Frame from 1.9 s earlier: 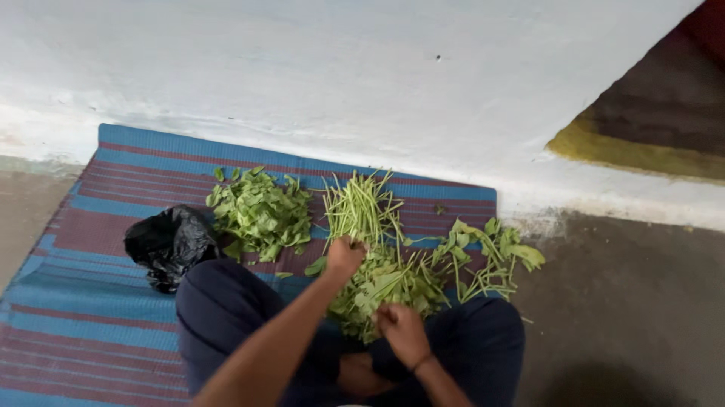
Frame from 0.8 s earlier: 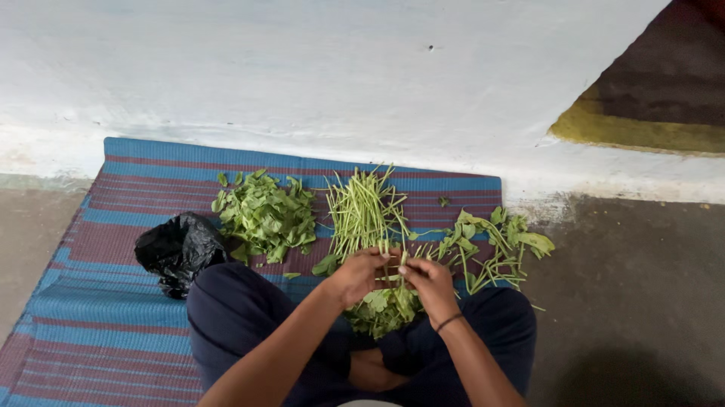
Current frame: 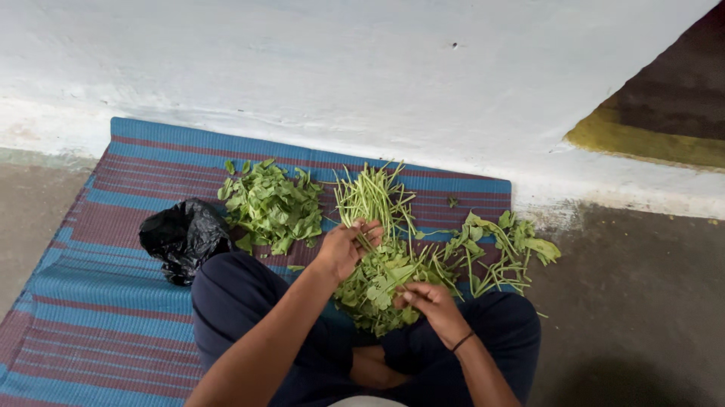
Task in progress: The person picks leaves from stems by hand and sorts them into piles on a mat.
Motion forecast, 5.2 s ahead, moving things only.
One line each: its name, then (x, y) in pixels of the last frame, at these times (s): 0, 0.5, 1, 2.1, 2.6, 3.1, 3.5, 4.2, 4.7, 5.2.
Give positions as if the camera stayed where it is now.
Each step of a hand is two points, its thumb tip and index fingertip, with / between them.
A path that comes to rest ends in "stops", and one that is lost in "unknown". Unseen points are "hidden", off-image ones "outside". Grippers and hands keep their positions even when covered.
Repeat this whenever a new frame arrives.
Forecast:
thin green stem: (365, 240) (336, 226) (357, 196) hidden hidden hidden hidden hidden hidden hidden
long stalk with small leaves: hidden hidden hidden hidden (494, 252) (484, 234) (423, 259) (434, 262) (418, 264) (400, 261)
left hand: (354, 223)/(364, 223) (336, 217)/(344, 219) (365, 186)/(369, 187) (340, 282)/(340, 277) (342, 277)/(343, 272) (378, 272)/(378, 269) (416, 265)/(416, 261) (377, 279)/(376, 261) (417, 255)/(417, 257) (385, 229)/(386, 234)
right hand: (405, 294)/(396, 291) (417, 289)/(410, 291) (443, 280)/(439, 274) (479, 244)/(492, 240) (481, 256)/(492, 251) (468, 252)/(479, 241) (428, 261)/(430, 256) (455, 249)/(453, 251) (426, 257)/(423, 260) (420, 283)/(419, 282)

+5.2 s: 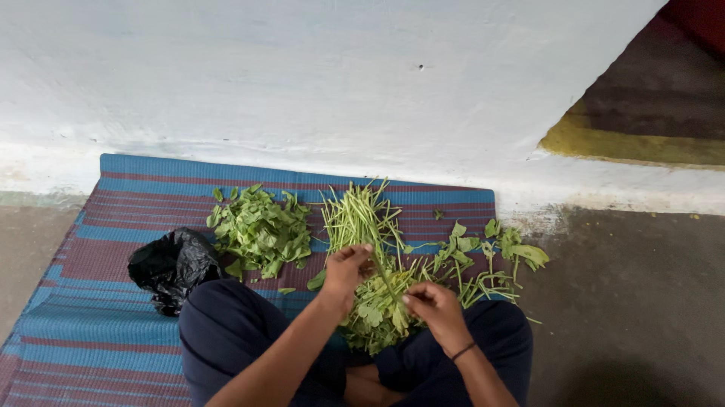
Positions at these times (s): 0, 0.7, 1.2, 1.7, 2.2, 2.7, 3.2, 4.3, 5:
long stalk with small leaves: (385, 278) (395, 284) (399, 283) (389, 273) (403, 279) (400, 282) (396, 276) (383, 277) (402, 286)
left hand: (368, 248)/(370, 253) (398, 269)/(401, 269) (400, 277)/(400, 281) (383, 259)/(383, 262) (399, 273)/(399, 275) (399, 274)/(398, 279) (392, 267)/(392, 272) (381, 257)/(382, 263) (399, 279)/(392, 289)
right hand: (406, 299)/(406, 298) (415, 268)/(409, 257) (419, 262)/(416, 264) (396, 294)/(394, 294) (420, 257)/(415, 260) (419, 257)/(415, 262) (410, 271)/(407, 274) (402, 307)/(401, 308) (423, 267)/(421, 264)

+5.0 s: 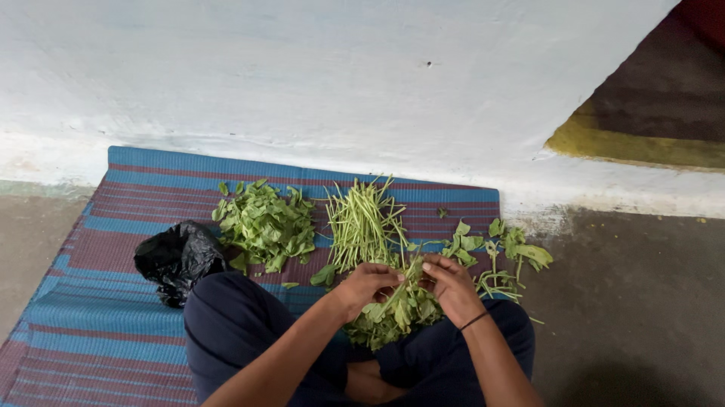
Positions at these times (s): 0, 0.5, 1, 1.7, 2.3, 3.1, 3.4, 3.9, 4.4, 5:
long stalk with small leaves: (406, 283) (410, 279) (404, 277) (425, 258) (417, 291) hidden hidden hidden hidden hidden
green sprig with broad leaves: (471, 244) (471, 244) (471, 244) (471, 244) (471, 244) (471, 244) (471, 244) (488, 233) (489, 248) (388, 266)
left hand: (403, 276)/(396, 285) (384, 265)/(383, 268) (405, 303)/(402, 264) (393, 284)/(395, 280) (360, 269)/(361, 270) (318, 274)/(316, 278) (326, 278)/(323, 283) (336, 282)/(334, 281) (362, 286)/(359, 285) (386, 271)/(389, 265)
right hand: (427, 265)/(425, 261) (433, 276)/(430, 274) (420, 274)/(416, 275) (442, 250)/(437, 248) (416, 298)/(424, 304) (420, 263)/(421, 267) (463, 248)/(469, 241) (466, 255)/(468, 242) (462, 265)/(462, 263) (394, 266)/(387, 265)

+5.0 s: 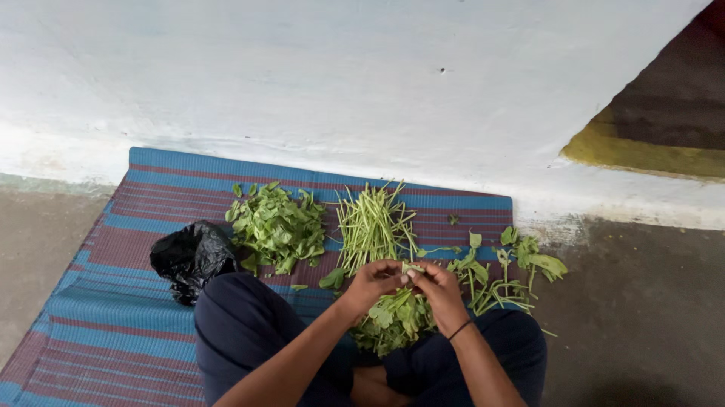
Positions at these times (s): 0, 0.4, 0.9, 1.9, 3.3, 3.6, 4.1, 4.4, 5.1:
green sprig with broad leaves: (412, 270) (406, 277) (402, 279) (405, 280) (412, 295) (410, 296) (385, 292) (388, 296) (391, 290)
left hand: (403, 276)/(406, 270) (398, 269)/(399, 271) (399, 271)/(400, 274) (383, 259)/(387, 258) (392, 288)/(391, 289) (392, 300)/(396, 297) (394, 273)/(394, 275) (396, 277)/(397, 275) (402, 269)/(399, 271)
right hand: (412, 271)/(405, 270) (417, 269)/(409, 268) (409, 277)/(405, 275) (431, 272)/(419, 268) (452, 290)/(445, 291) (424, 283)/(418, 286) (399, 293)/(401, 294) (401, 290)/(401, 289) (406, 288)/(404, 282)

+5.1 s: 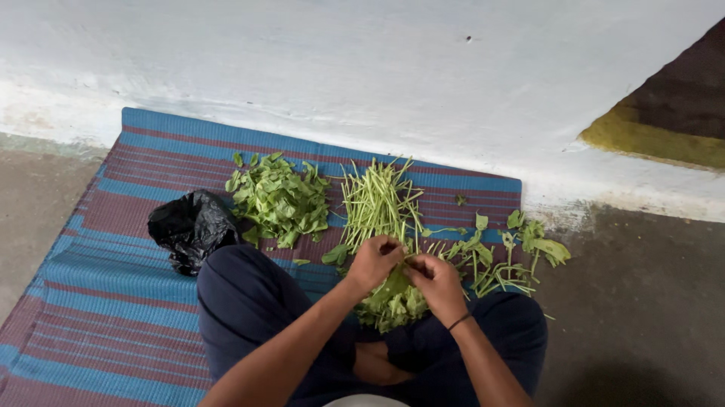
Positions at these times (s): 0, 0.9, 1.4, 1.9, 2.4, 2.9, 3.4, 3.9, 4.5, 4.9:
green sprig with broad leaves: (399, 271) (397, 269) (397, 267) (398, 262) (397, 263) (403, 274) (416, 250) (418, 256) (433, 248) (434, 246)
left hand: (403, 250)/(400, 252) (397, 244)/(397, 249) (396, 239)/(396, 245) (396, 241)/(398, 245) (391, 239)/(386, 247) (360, 223)/(359, 229) (407, 269)/(408, 268) (411, 267)/(411, 268) (418, 270)/(418, 269) (423, 273)/(421, 266)
right hand: (408, 269)/(406, 264) (406, 274)/(404, 265) (407, 276)/(404, 266) (407, 275)/(404, 266) (420, 267)/(414, 255) (400, 288)/(401, 286) (423, 251)/(417, 250) (420, 253)/(416, 260) (435, 242)/(432, 246) (436, 241)/(431, 246)

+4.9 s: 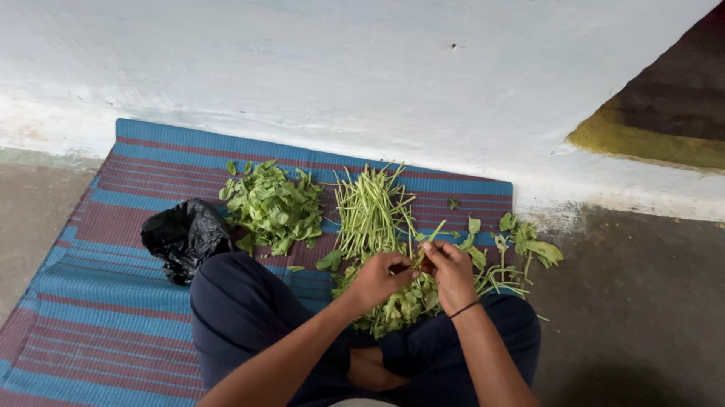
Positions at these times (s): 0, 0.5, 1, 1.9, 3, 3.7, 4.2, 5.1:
green sprig with broad leaves: (426, 249) (448, 242) (448, 241) (442, 250) (446, 248) (453, 256) (414, 261) (405, 260)
left hand: (416, 276)/(414, 268) (414, 286)/(408, 282) (422, 281)/(417, 280) (394, 276)/(392, 264) (420, 283)/(413, 276) (408, 286)/(408, 284) (402, 264)/(397, 265) (398, 255)/(401, 259)
right hand: (427, 244)/(423, 249) (454, 235)/(449, 239) (451, 237)/(446, 241) (442, 250)/(437, 251) (448, 244)/(446, 247) (458, 250)/(456, 251) (416, 265)/(411, 264) (410, 265)/(404, 268)

